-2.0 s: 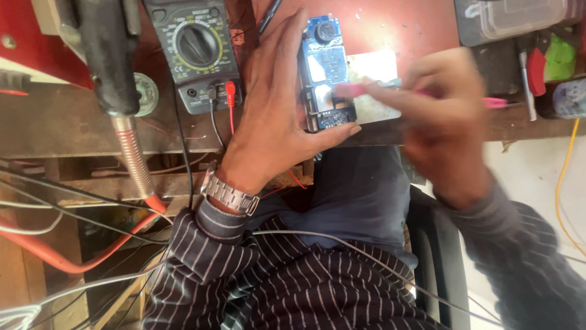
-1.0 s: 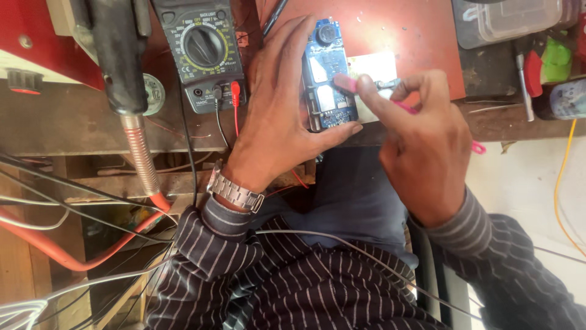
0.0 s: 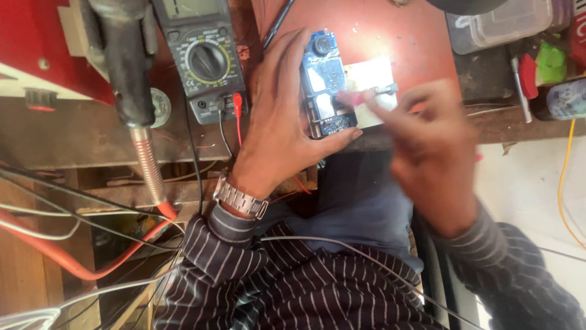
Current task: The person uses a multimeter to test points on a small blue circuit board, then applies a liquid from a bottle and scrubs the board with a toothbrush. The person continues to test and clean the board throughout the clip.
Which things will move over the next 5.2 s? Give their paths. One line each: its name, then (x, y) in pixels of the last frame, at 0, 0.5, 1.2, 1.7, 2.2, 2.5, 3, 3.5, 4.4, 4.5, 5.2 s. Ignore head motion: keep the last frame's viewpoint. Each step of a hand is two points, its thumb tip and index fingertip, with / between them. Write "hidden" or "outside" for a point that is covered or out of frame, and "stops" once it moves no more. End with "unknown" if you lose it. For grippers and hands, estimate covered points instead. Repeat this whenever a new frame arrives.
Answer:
pink toothbrush: (409, 123) (417, 97) (406, 99) (417, 79) (422, 78) (426, 73) (408, 87) (413, 101) (419, 96) (423, 92) (432, 37)
left hand: (351, 133)/(301, 35) (351, 131)/(300, 36) (350, 133)/(301, 38) (348, 133)/(301, 41) (347, 134)/(306, 40) (347, 128)/(306, 34) (347, 129)/(292, 24) stops
right hand: (406, 130)/(374, 91) (399, 107)/(371, 70) (392, 102)/(360, 76) (400, 88)/(371, 71) (401, 82)/(372, 72) (420, 82)/(398, 63) (380, 86)/(386, 81) (387, 95)/(390, 87) (396, 94)/(389, 77) (392, 89)/(392, 73) (406, 41)/(425, 29)

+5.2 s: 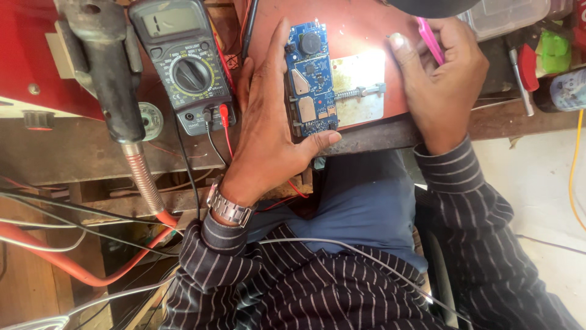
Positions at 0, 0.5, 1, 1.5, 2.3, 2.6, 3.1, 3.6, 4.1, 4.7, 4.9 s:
pink toothbrush: (426, 32) (416, 46) (416, 47) (416, 47) (416, 47) (416, 47) (422, 34) (420, 45) (413, 54) (402, 51) (402, 51)
right hand: (399, 38)/(418, 25) (401, 42)/(410, 28) (400, 41)/(410, 38) (400, 41)/(410, 42) (398, 40)/(409, 37) (400, 41)/(409, 36) (399, 42)/(416, 24) (402, 37)/(415, 23) (403, 41)/(409, 28) (410, 43)/(413, 28) (365, 70)/(362, 58)

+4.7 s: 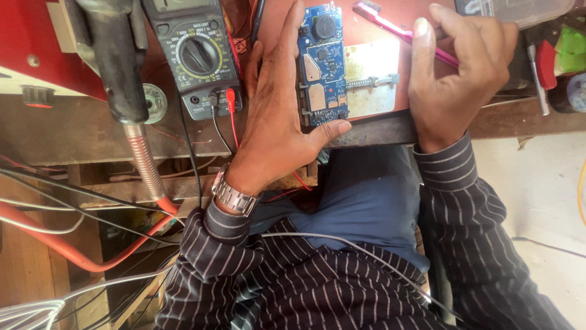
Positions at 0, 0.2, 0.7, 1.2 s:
right hand: (425, 35)/(429, 18) (377, 61)/(376, 47) (353, 63)/(343, 48) (361, 111)/(347, 97)

